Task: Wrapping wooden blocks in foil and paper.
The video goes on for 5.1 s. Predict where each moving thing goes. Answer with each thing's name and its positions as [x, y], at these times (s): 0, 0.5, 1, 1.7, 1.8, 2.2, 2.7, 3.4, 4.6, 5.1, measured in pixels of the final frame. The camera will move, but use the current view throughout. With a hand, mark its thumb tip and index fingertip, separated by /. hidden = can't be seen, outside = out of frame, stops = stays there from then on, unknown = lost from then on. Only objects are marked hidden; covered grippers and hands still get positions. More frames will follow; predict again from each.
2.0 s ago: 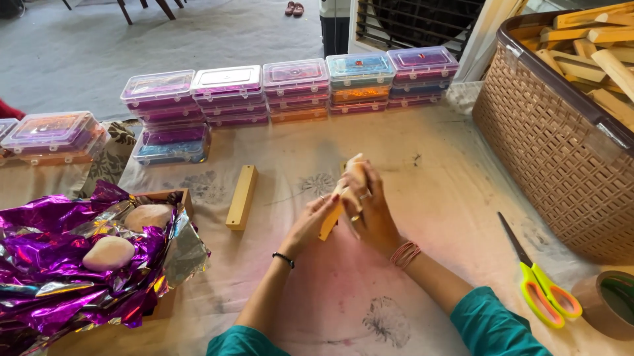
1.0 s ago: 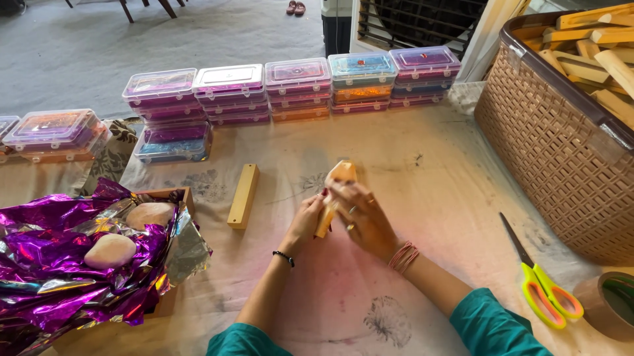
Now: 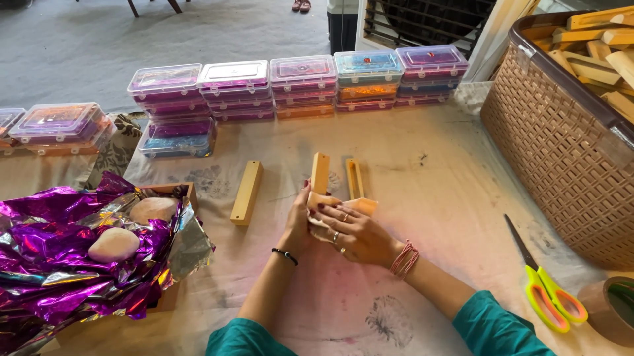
grooved wooden block half: [318, 183] [317, 179] [335, 191] [341, 191] [335, 187] [339, 197] [341, 199] [343, 202] [293, 171] [285, 188]
cream wiping cloth: [342, 211] [331, 195] [350, 183] [351, 201] [345, 207] [356, 183] [359, 187] [363, 191] [387, 172] [388, 170]
left hand: [306, 182]/[327, 189] [307, 183]/[323, 185] [326, 188]/[339, 194] [334, 194]/[345, 199] [328, 190]/[341, 201] [330, 195]/[335, 182] [335, 195]/[347, 190] [336, 196]/[348, 204] [290, 186]/[279, 168] [369, 219]/[359, 191]
right hand: [336, 237]/[312, 226] [335, 218]/[324, 197] [341, 217]/[327, 194] [353, 206]/[353, 192] [348, 214]/[344, 198] [358, 195]/[359, 172] [364, 197]/[361, 175] [358, 203]/[363, 185] [397, 177]/[397, 167] [395, 172]/[402, 164]

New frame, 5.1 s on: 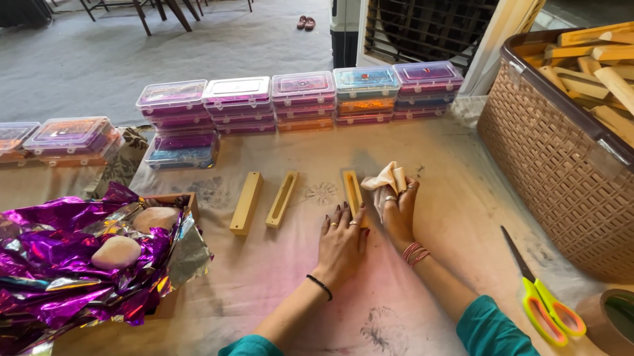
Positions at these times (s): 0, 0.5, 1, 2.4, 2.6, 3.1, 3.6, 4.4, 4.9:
grooved wooden block half: [355, 198] [349, 203] [344, 208] [340, 213] [346, 195] [345, 202] [343, 207] [348, 214] [349, 226]
cream wiping cloth: [385, 181] [353, 191] [366, 187] [361, 194] [390, 177] [367, 177] [369, 183] [375, 202] [359, 205]
left hand: [366, 230]/[356, 202] [346, 220]/[339, 203] [344, 221]/[336, 196] [342, 222]/[340, 199] [341, 214]/[334, 197] [330, 209]/[339, 201] [329, 215]/[344, 203] [334, 210]/[352, 212] [347, 211]/[358, 215]
right hand: [392, 183]/[399, 175] [355, 215]/[353, 199] [364, 212]/[362, 200] [360, 216]/[353, 205] [391, 189]/[390, 177] [365, 198]/[362, 183] [362, 211]/[351, 192] [384, 187]/[378, 184] [361, 201]/[362, 194]

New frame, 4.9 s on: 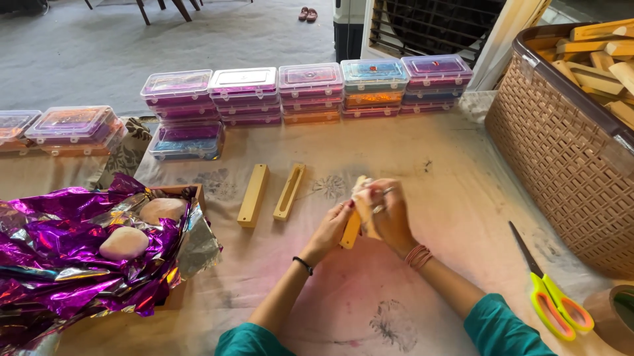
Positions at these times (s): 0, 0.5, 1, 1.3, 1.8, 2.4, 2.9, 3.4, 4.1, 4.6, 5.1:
grooved wooden block half: [354, 221] [347, 215] [334, 208] [351, 213] [342, 204] [345, 207] [336, 197] [343, 191] [355, 199] [341, 188] [288, 181]
cream wiping cloth: [364, 200] [367, 175] [350, 183] [375, 188] [352, 205] [360, 199] [338, 225] [345, 224] [358, 201] [415, 181] [414, 182]
left hand: [351, 205]/[362, 209] [336, 200]/[349, 209] [328, 199]/[337, 196] [344, 205]/[356, 203] [331, 198]/[341, 193] [341, 204]/[349, 208] [327, 200]/[340, 204] [326, 200]/[339, 207] [328, 204]/[345, 194] [322, 190]/[333, 183] [292, 203]/[284, 190]
right hand: [366, 195]/[367, 188] [361, 203]/[357, 177] [349, 213]/[339, 189] [383, 193]/[382, 180] [355, 214]/[349, 200] [364, 205]/[361, 192] [335, 247]/[327, 232] [347, 239]/[341, 228] [358, 215]/[351, 203] [414, 187]/[416, 172] [411, 185]/[418, 175]

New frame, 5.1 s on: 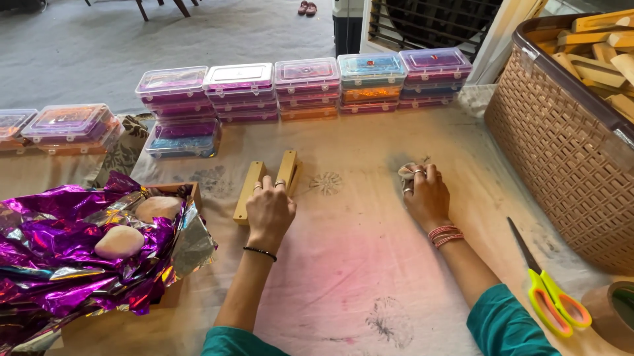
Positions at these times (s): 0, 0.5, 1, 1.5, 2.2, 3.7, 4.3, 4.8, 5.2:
grooved wooden block half: [288, 186] [335, 201] [344, 199] [344, 203] [343, 202] [347, 201] [346, 200] [347, 204] [362, 201]
grooved wooden block half: [284, 176] [334, 193] [345, 191] [344, 195] [344, 194] [347, 193] [346, 193] [346, 196] [362, 196]
cream wiping cloth: [411, 176] [422, 184] stops
purple and silver foil sheet: hidden hidden hidden hidden hidden [81, 233] [77, 226] [215, 165] [329, 215]
left hand: [289, 198]/[280, 185] [315, 211]/[318, 189] [309, 203]/[301, 178] [311, 205]/[309, 181] [307, 198]/[299, 171] [76, 230]/[58, 225] [52, 227]/[51, 223] [168, 168]/[159, 146] [332, 181]/[334, 161]
right hand: [408, 179]/[415, 169] [361, 205]/[363, 174] [365, 206]/[363, 185] [362, 208]/[362, 191] [363, 209]/[363, 190] [365, 211]/[370, 189] [363, 210]/[368, 188] [363, 209]/[368, 183] [366, 192]/[349, 172]

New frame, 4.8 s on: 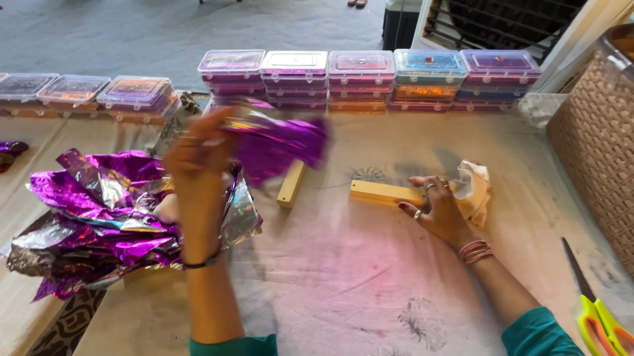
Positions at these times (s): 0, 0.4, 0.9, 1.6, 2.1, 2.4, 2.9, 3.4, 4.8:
grooved wooden block half: [386, 199] [408, 197] hidden hidden hidden hidden [403, 182] [394, 201] [386, 212]
grooved wooden block half: [387, 191] [408, 192] hidden hidden hidden hidden [404, 174] [396, 192] [386, 204]
purple and silver foil sheet: [272, 141] [372, 206] [370, 202] [378, 182] [375, 233] [371, 234] [376, 228] [385, 201] [385, 193]
left hand: [230, 139]/[225, 116] [381, 173]/[385, 152] [359, 187]/[351, 147] [390, 212]/[401, 202] [400, 234]/[391, 248] [360, 275]/[370, 227] [376, 289]/[374, 207] [390, 251]/[380, 189] [354, 213]/[353, 194]
right hand: [403, 206]/[412, 181] [415, 188]/[397, 166] [406, 194]/[402, 185] [424, 198]/[409, 186] [403, 205]/[401, 194] [423, 196]/[408, 180] [436, 198]/[433, 179] [420, 220]/[424, 205] [420, 219]/[422, 202]

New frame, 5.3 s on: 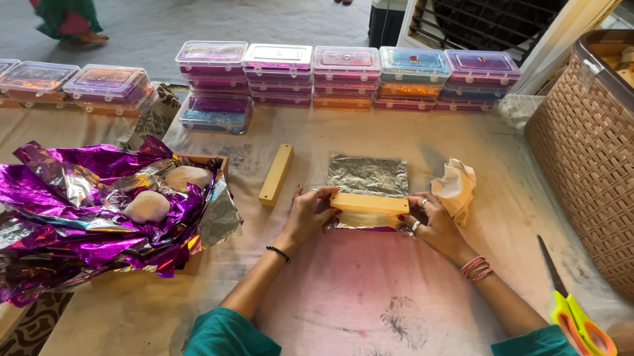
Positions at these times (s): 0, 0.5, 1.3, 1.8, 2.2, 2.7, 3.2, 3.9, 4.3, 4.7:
left hand: [337, 210]/[336, 190] [349, 242]/[337, 202] [337, 198]/[335, 196] [337, 195]/[332, 193] [333, 192]/[329, 189] [334, 192]/[329, 189] [333, 191]/[327, 187] [321, 185]/[314, 177] [364, 218]/[368, 199] [359, 213]/[365, 197]
right hand: [404, 217]/[405, 200] [403, 216]/[401, 202] [393, 216]/[395, 206] [398, 207]/[403, 203] [410, 198]/[415, 194] [367, 236]/[362, 211] [381, 221]/[376, 201] [382, 220]/[375, 201] [385, 220]/[379, 200] [408, 189]/[414, 178]

